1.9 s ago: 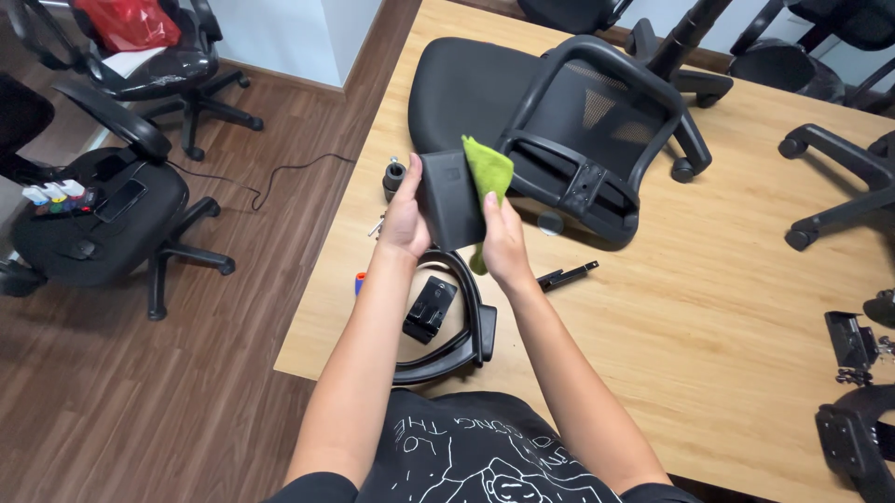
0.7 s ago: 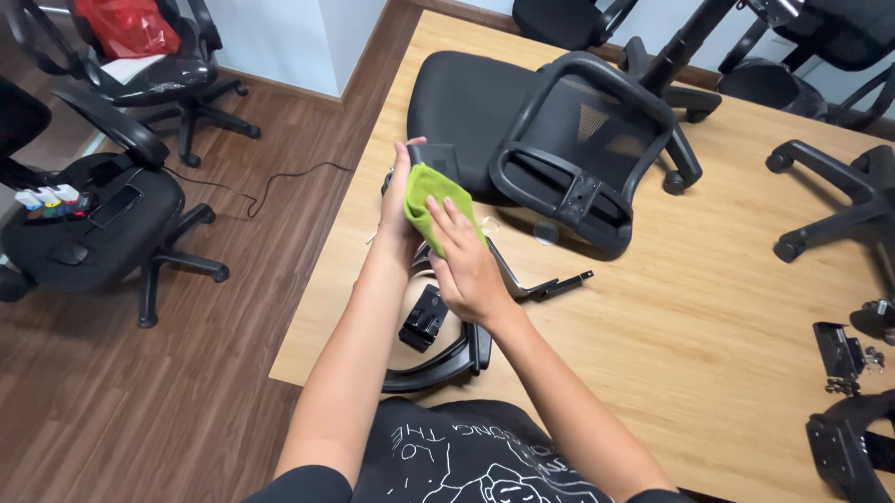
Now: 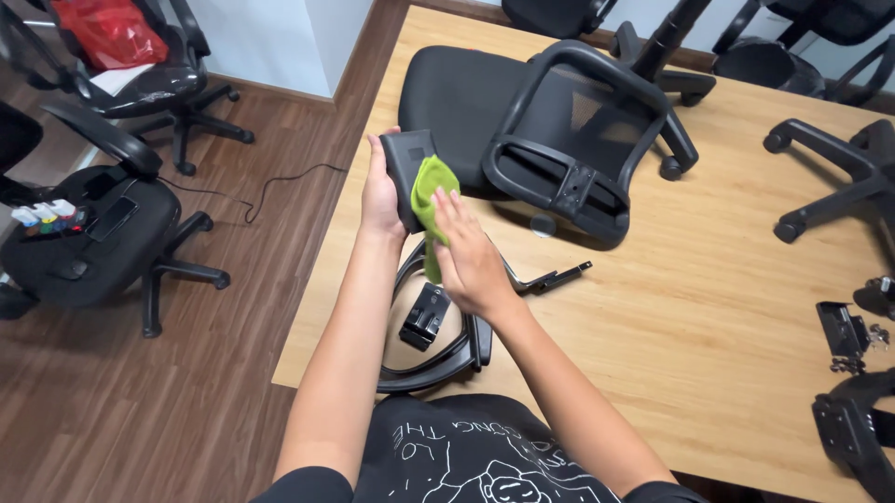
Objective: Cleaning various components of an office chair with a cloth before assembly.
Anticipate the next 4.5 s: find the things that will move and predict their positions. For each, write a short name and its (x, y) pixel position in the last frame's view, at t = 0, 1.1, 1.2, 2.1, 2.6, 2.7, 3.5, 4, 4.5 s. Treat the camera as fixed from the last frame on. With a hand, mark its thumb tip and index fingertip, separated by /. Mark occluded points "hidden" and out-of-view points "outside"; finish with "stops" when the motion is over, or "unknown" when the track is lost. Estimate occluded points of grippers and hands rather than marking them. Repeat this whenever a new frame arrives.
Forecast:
black plastic cover tray: (408, 176) (441, 213) (440, 213) (433, 188) (438, 202) (435, 206) (404, 181) (374, 226) (401, 238)
green cleaning cloth: (434, 193) (471, 176) (464, 164) (445, 141) (441, 146) (434, 154) (416, 194) (459, 238) (456, 221)
left hand: (368, 138)/(401, 129) (454, 174)/(444, 140) (448, 168)/(442, 138) (397, 132)/(434, 122) (421, 130)/(443, 137) (419, 128)/(440, 137) (383, 128)/(396, 142) (358, 175)/(348, 185) (392, 188)/(380, 199)
right hand: (442, 247)/(436, 198) (484, 180)/(469, 151) (477, 185)/(463, 150) (451, 185)/(449, 142) (454, 183)/(439, 141) (450, 196)/(429, 158) (438, 229)/(414, 193) (475, 212)/(459, 215) (467, 209)/(452, 214)

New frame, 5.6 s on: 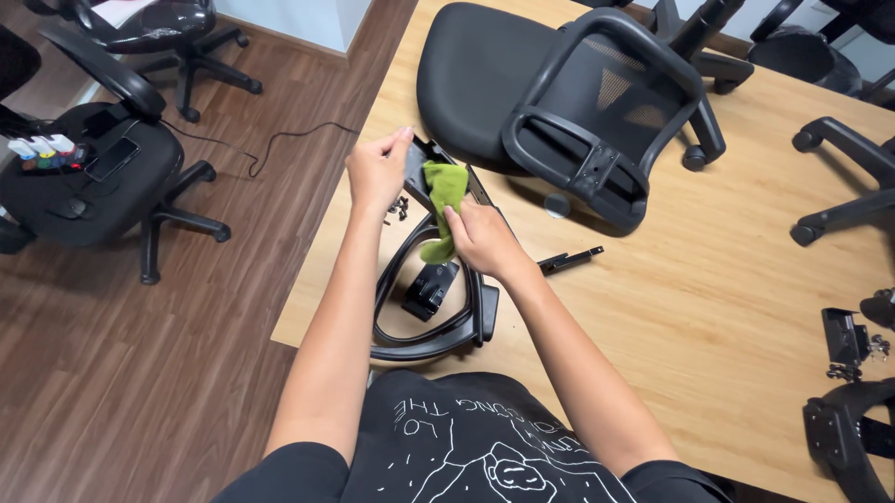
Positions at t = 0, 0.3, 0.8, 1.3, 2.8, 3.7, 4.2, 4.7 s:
black plastic cover tray: (424, 170) (408, 166) (384, 179) (362, 178) (344, 196) (342, 178) stops
green cleaning cloth: (445, 200) (458, 203) (482, 210) (457, 255) (457, 245) stops
bunch of small screws: (397, 208) (397, 208) (397, 208) (397, 208) (397, 208) (409, 193) stops
left hand: (410, 130)/(403, 128) (383, 122)/(379, 118) (353, 147)/(350, 154) (332, 161)/(331, 169) (344, 224)/(324, 214) (393, 188)/(389, 189) (390, 181)/(382, 179) (364, 218)/(365, 221)
right hand: (447, 210)/(452, 215) (471, 218)/(477, 227) (497, 213)/(505, 216) (470, 278)/(460, 271) (415, 195)/(417, 188) stops

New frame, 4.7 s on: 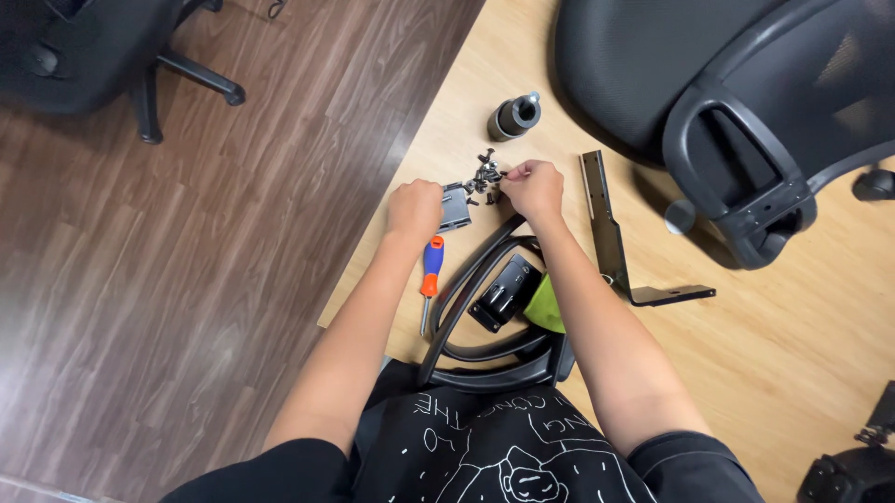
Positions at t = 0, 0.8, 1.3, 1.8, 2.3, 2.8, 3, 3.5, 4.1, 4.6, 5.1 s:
bunch of small screws: (485, 177) (489, 171) (498, 176) (498, 172) (501, 176) (468, 193) (441, 208) (449, 208) stops
left hand: (431, 201)/(431, 204) (475, 184)/(481, 160) (490, 189)/(497, 172) (491, 183)/(495, 178) (484, 180)/(488, 178) (459, 198)/(461, 188) (432, 215)/(434, 206) (439, 213)/(439, 198) (472, 194)/(476, 194) (477, 195)/(482, 194) (443, 216)/(442, 207)
right hand: (506, 181)/(513, 180) (502, 192)/(509, 154) (503, 181)/(500, 163) (509, 178)/(511, 169) (516, 180)/(519, 174) (477, 202)/(477, 195) (449, 214)/(449, 205) (468, 203)/(465, 192) (500, 198)/(493, 187) (495, 205)/(492, 192) (474, 210)/(475, 194)

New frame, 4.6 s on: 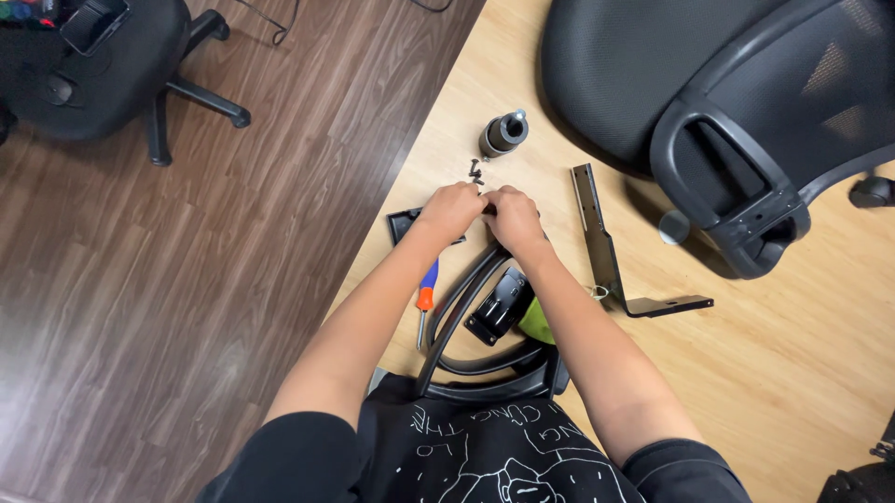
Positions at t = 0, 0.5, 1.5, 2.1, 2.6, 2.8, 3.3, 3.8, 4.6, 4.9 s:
left hand: (469, 208)/(474, 207) (434, 229)/(433, 220) (468, 168)/(481, 165) (472, 175)/(471, 166) (449, 211)/(442, 198) (426, 230)/(416, 217) (416, 229)/(408, 219) (439, 212)/(431, 206) (467, 152)/(486, 144) (469, 151)/(478, 148)
right hand: (486, 218)/(482, 205) (465, 223)/(465, 208) (475, 191)/(473, 174) (486, 187)/(482, 178) (490, 188)/(486, 181) (490, 195)/(487, 187) (434, 220)/(431, 209) (479, 195)/(486, 184) (438, 217)/(430, 203) (432, 212)/(429, 205)

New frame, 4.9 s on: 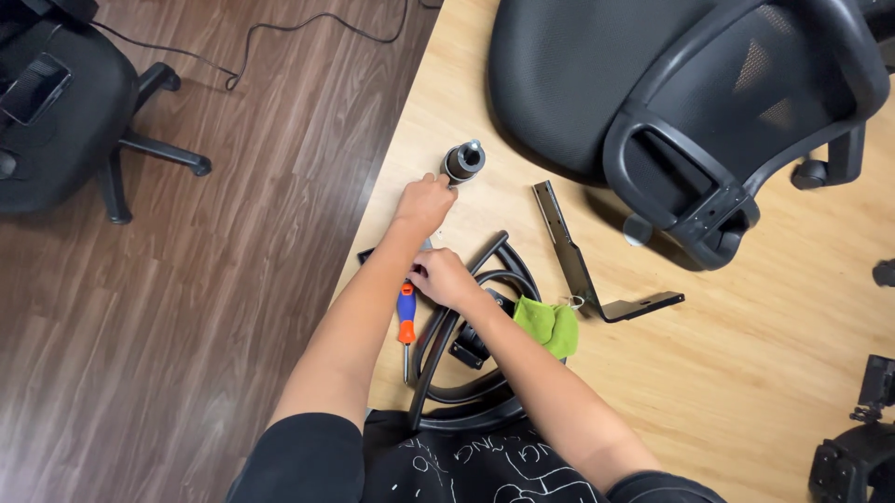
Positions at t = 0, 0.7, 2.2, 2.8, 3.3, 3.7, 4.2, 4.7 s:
black plastic cover tray: (414, 260) (414, 260) (408, 262) (427, 228) stops
bunch of small screws: (418, 275) (418, 275) (409, 267) (428, 234) (436, 232) stops
left hand: (439, 200)/(447, 196) (431, 200)/(432, 200) (389, 302)/(392, 249) (434, 269)/(399, 222) (425, 249)/(428, 238) (422, 252)/(428, 221) (434, 245)/(431, 239) (498, 268)/(485, 269)
right hand: (409, 274)/(405, 267) (442, 239)/(448, 232) (463, 256)/(465, 254) (475, 262)/(474, 257) (440, 275)/(434, 241) (441, 268)/(435, 230) (451, 263)/(443, 244) (503, 289)/(508, 280)

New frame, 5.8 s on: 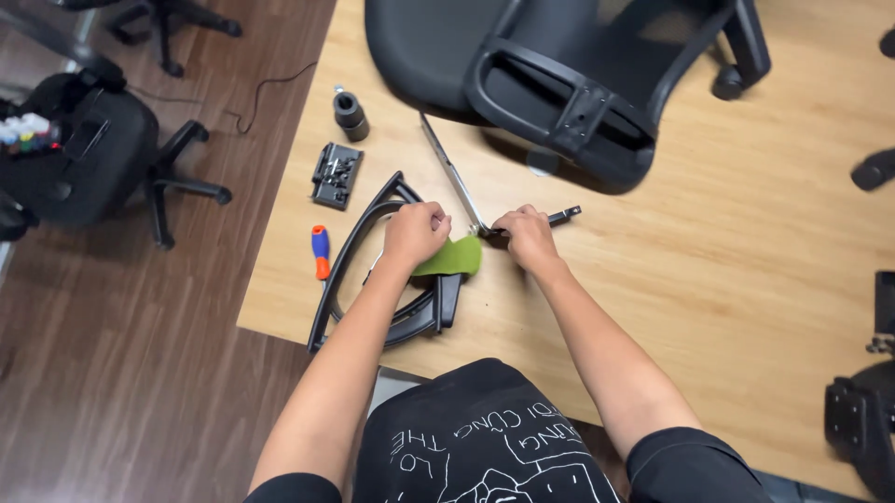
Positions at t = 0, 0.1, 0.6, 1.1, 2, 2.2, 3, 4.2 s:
black L-shaped metal bracket: (468, 207) (461, 201) (410, 153) (358, 98) (484, 28) stops
black mesh chair backrest: (601, 59) (601, 59) (601, 59) (601, 59) (589, 47) (586, 48) outside (512, 18)
left hand: (447, 222)/(441, 223) (446, 218)/(440, 219) (426, 186)/(420, 178) (401, 161)/(396, 147) (562, 86)/(560, 56) (577, 100)/(564, 71) (500, 48)/(482, 32) (537, 81)/(521, 54)
right hand: (512, 234)/(494, 230) (508, 229)/(485, 224) (454, 186)/(441, 185) (413, 145)/(405, 134) (576, 124)/(614, 117) (569, 132)/(588, 120) (516, 67)/(527, 48) outside

